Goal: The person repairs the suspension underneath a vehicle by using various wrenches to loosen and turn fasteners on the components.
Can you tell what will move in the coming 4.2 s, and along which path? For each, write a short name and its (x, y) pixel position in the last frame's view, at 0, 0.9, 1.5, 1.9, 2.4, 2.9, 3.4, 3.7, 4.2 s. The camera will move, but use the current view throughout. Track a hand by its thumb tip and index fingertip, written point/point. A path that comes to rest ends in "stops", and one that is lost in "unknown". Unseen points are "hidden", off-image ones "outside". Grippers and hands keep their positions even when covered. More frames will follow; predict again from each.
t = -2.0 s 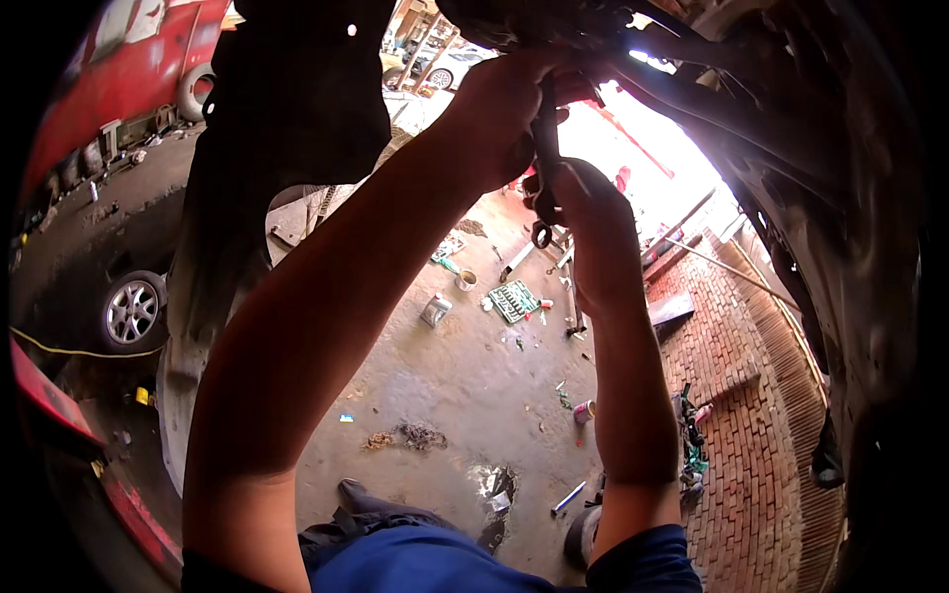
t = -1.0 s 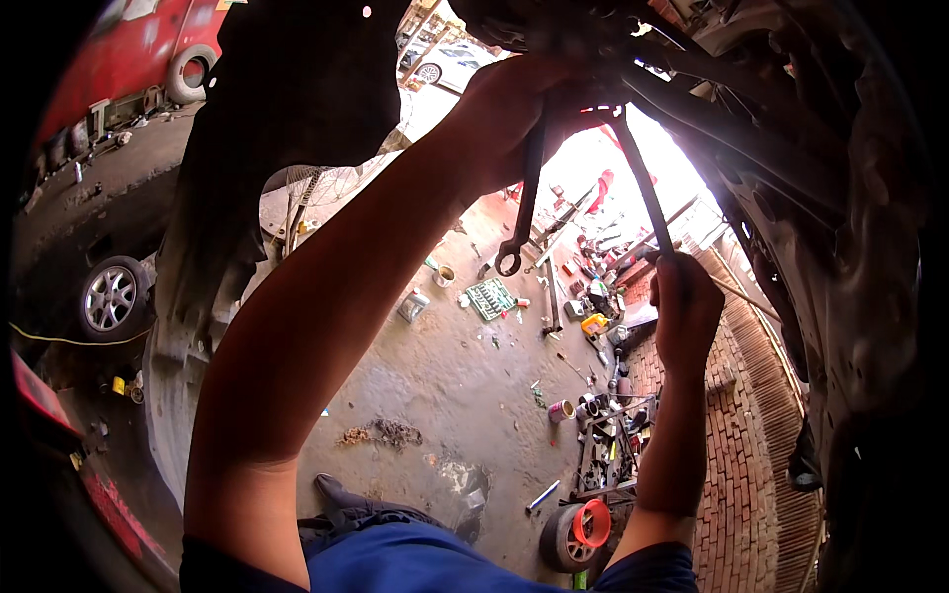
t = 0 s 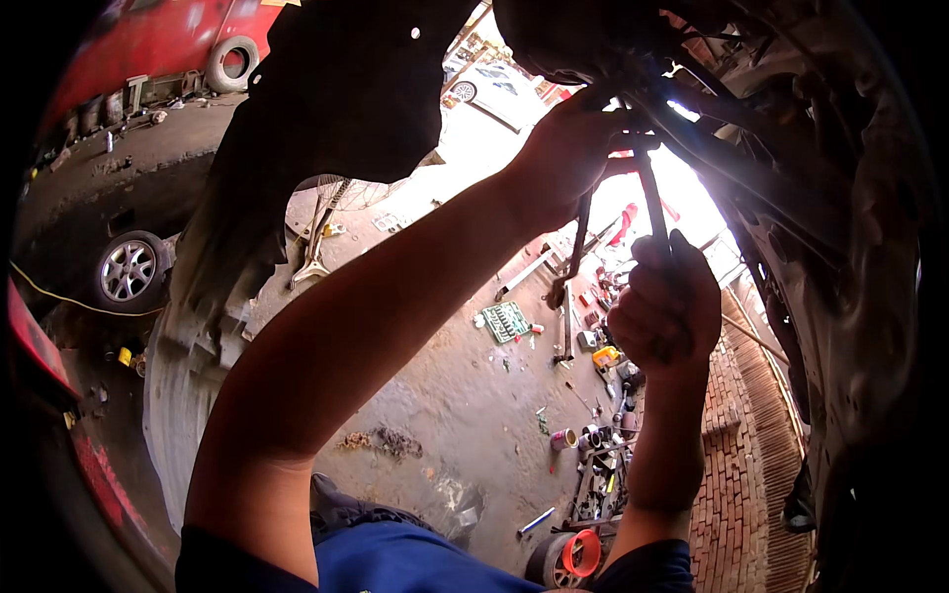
dark offset double-ring wrench: (583, 222) hidden hidden (536, 299) (561, 294) (561, 333) (560, 330) (542, 335) (570, 197)
dark combination wrench: (655, 219) (637, 177) (632, 174) (635, 167) (639, 172) (626, 172) (628, 171) (613, 179) (593, 191)
left hand: (639, 116)/(650, 102) (644, 224)/(645, 227) (657, 219)/(645, 227) (651, 216)/(643, 227) (654, 182)/(647, 215) (647, 170)/(646, 200) (662, 179)/(664, 204) (637, 157)/(642, 178) (619, 58)/(628, 79)
right hand: (678, 248)/(681, 268) (672, 285)/(659, 279) (666, 275)/(655, 296) (680, 263)/(674, 276) (681, 245)/(666, 281) (645, 247)/(599, 227) (604, 231)/(555, 214) (603, 237)/(569, 225) (586, 198)/(554, 232)

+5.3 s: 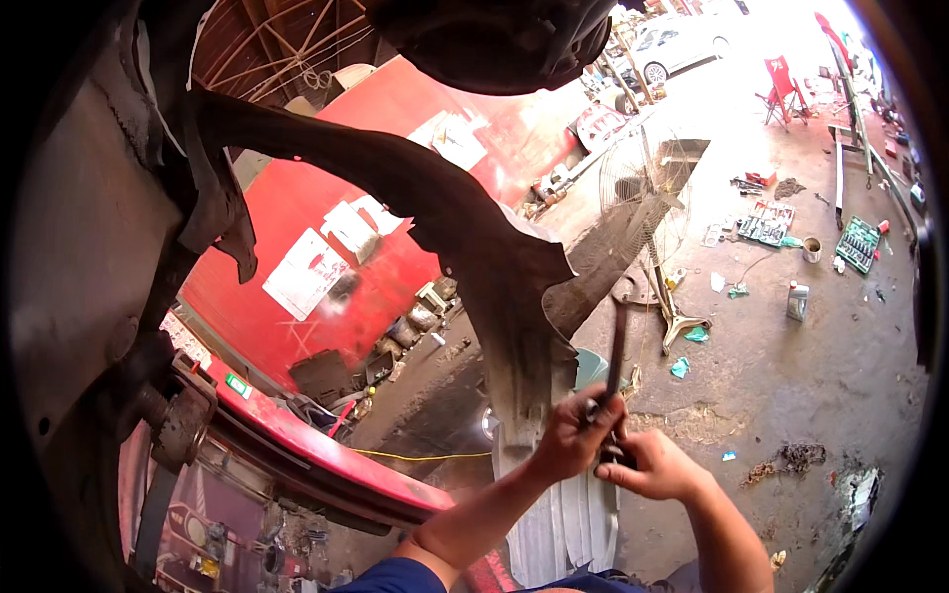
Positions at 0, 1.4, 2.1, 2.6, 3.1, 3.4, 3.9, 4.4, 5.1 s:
dark offset double-ring wrench: (614, 382) (741, 339) (746, 357) (762, 316) (762, 311) (756, 309) (759, 293) (754, 265) (770, 237)
dark combination wrench: (611, 442) hidden hidden hidden hidden hidden hidden (757, 261) (747, 272)
silver ring wrench: hidden hidden (747, 337) (758, 326) (754, 326) (747, 325) (735, 320) (703, 279) (762, 243)
left hand: (618, 401)/(618, 417) (712, 346)/(719, 358) (722, 325)/(731, 327) (748, 314)/(748, 325) (749, 317)/(746, 326) (747, 312)/(740, 321) (756, 303)/(751, 313) (712, 264)/(717, 269) (766, 272)/(763, 275)
right hand: (602, 472)/(622, 457) (737, 343)/(731, 360) (753, 362)/(739, 369) (772, 323)/(767, 335) (770, 318)/(767, 331) (766, 317)/(761, 328) (765, 296)/(760, 309) (742, 260)/(743, 279) (762, 226)/(748, 245)

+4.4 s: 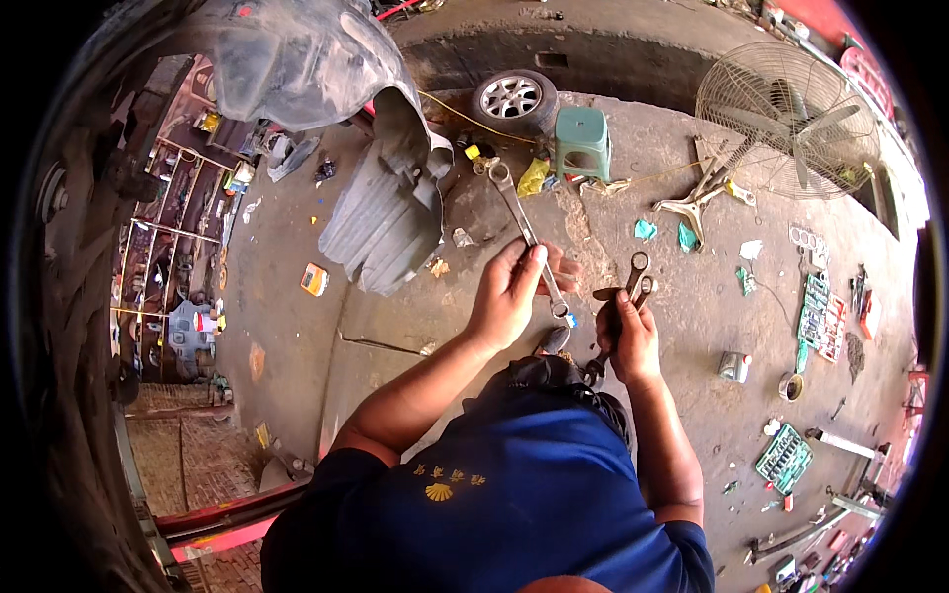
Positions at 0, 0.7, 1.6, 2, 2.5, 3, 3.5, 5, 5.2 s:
dark offset double-ring wrench: (623, 314) (690, 342) (668, 370) (665, 376) (710, 427) (708, 438) (729, 427) hidden hidden
dark combination wrench: (630, 319) (620, 303) (676, 359) (678, 368) (695, 421) (711, 424) hidden hidden hidden
silver ring wrench: (528, 237) (687, 327) (690, 348) (696, 354) (707, 385) (722, 366) hidden (429, 322) (417, 321)
left hand: (538, 247)/(558, 255) (621, 334)/(621, 329) (661, 372)/(673, 367) (662, 373)/(663, 381) (688, 396)/(693, 402) (707, 385)/(696, 397) (714, 350)/(703, 361) (438, 337)/(456, 329) (436, 332)/(450, 326)
right hand: (625, 293)/(601, 297) (702, 328)/(679, 301) (695, 355)/(681, 343) (696, 360)/(681, 357) (736, 428)/(734, 414) (733, 427)/(726, 420) (730, 417)/(708, 429) (447, 358)/(448, 355) (437, 360)/(443, 354)

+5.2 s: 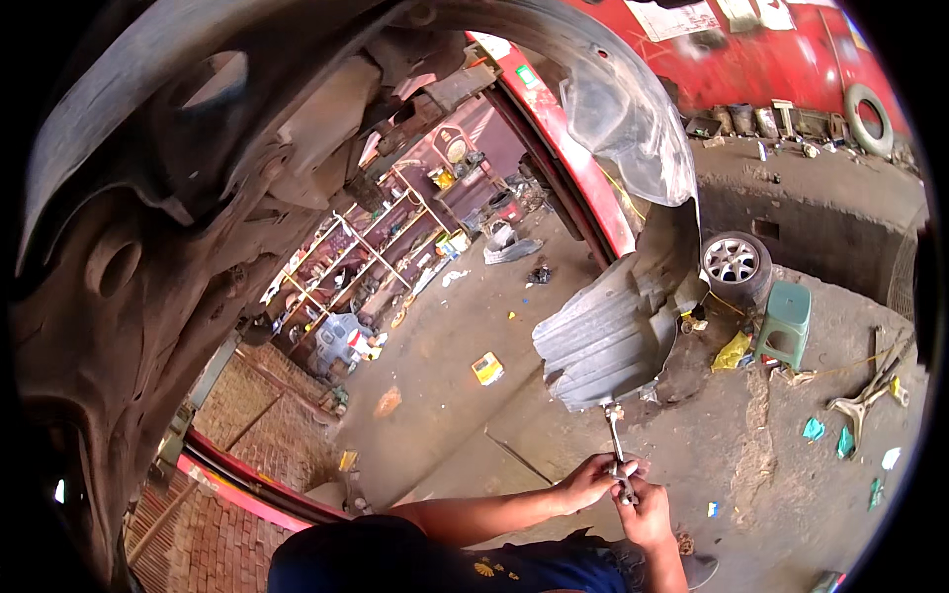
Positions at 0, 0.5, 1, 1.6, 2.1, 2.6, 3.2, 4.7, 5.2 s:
dark offset double-ring wrench: hidden hidden (633, 496) (638, 491) (593, 433) (531, 355) (478, 178) (518, 95) (536, 143)
dark combination wrench: hidden hidden (633, 484) (632, 487) (594, 428) (540, 348) (518, 184) (555, 105) (525, 111)
silver ring wrench: (617, 449) (611, 480) (609, 457) (582, 457) (558, 379) (573, 314) (463, 87) hidden hidden
left hand: (632, 467)/(643, 466) (620, 477)/(634, 481) (609, 454)/(621, 464) (581, 458)/(591, 462) (554, 373)/(560, 374) (542, 317)/(558, 330) (523, 342)/(524, 355) (498, 269)/(501, 272) (431, 15)/outside
right hand: (617, 495)/(623, 492) (604, 513)/(611, 520) (618, 490)/(607, 500) (614, 506)/(615, 505) (562, 397)/(567, 409) (527, 340)/(542, 347) (467, 104)/(486, 123) (486, 10)/(497, 34) (481, 48)/(496, 69)

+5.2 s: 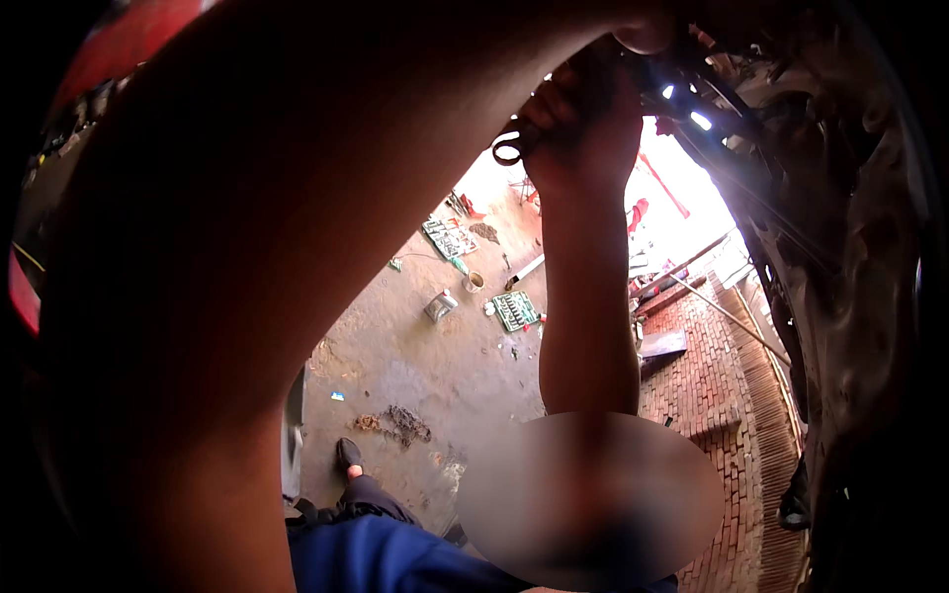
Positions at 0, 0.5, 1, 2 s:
dark offset double-ring wrench: (560, 127) (601, 213) (542, 313) (517, 198)
dark combination wrench: (571, 101) (585, 206) (524, 304) (515, 179)
left hand: (667, 79)/(665, 65) (652, 89)/(650, 79) (611, 85)/(604, 80) (603, 60)/(596, 74)
right hand: (617, 57)/(587, 52) (630, 164)/(565, 143) (537, 300)/(502, 300) (550, 142)/(525, 139)

